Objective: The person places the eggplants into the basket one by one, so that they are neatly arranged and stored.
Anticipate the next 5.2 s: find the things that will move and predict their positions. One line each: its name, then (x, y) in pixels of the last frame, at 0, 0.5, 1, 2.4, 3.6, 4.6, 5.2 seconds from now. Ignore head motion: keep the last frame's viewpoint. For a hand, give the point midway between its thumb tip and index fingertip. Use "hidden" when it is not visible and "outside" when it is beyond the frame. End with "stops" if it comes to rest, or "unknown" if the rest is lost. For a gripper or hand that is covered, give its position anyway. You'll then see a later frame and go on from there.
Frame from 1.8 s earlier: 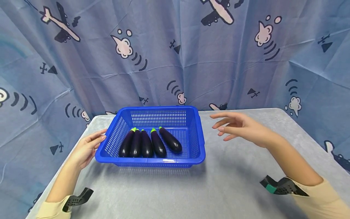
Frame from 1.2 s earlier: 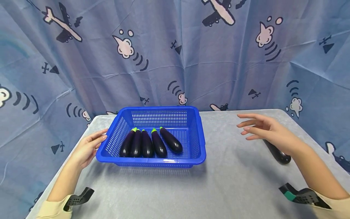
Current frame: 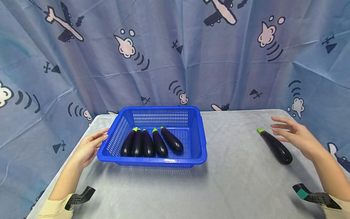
dark purple eggplant with green stem: (276, 147) (276, 147) (276, 147) (275, 145) (269, 138) (258, 137) (250, 132)

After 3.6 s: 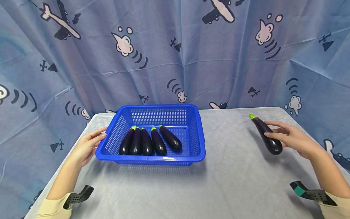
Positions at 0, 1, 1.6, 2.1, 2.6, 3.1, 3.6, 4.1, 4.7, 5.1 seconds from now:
dark purple eggplant with green stem: (267, 135) (256, 135) (248, 129) (239, 124) (229, 119) (217, 116) (207, 112) (199, 108) (186, 109) (178, 111)
right hand: (271, 128) (261, 127) (252, 122) (242, 117) (233, 112) (221, 109) (211, 104) (201, 101) (190, 102) (182, 105)

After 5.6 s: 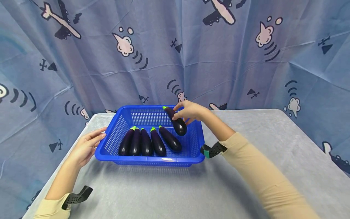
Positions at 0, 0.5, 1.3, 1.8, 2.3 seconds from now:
dark purple eggplant with green stem: (176, 121) (178, 126) (178, 133) (179, 136) (178, 139)
right hand: (179, 115) (181, 121) (182, 128) (182, 130) (181, 131)

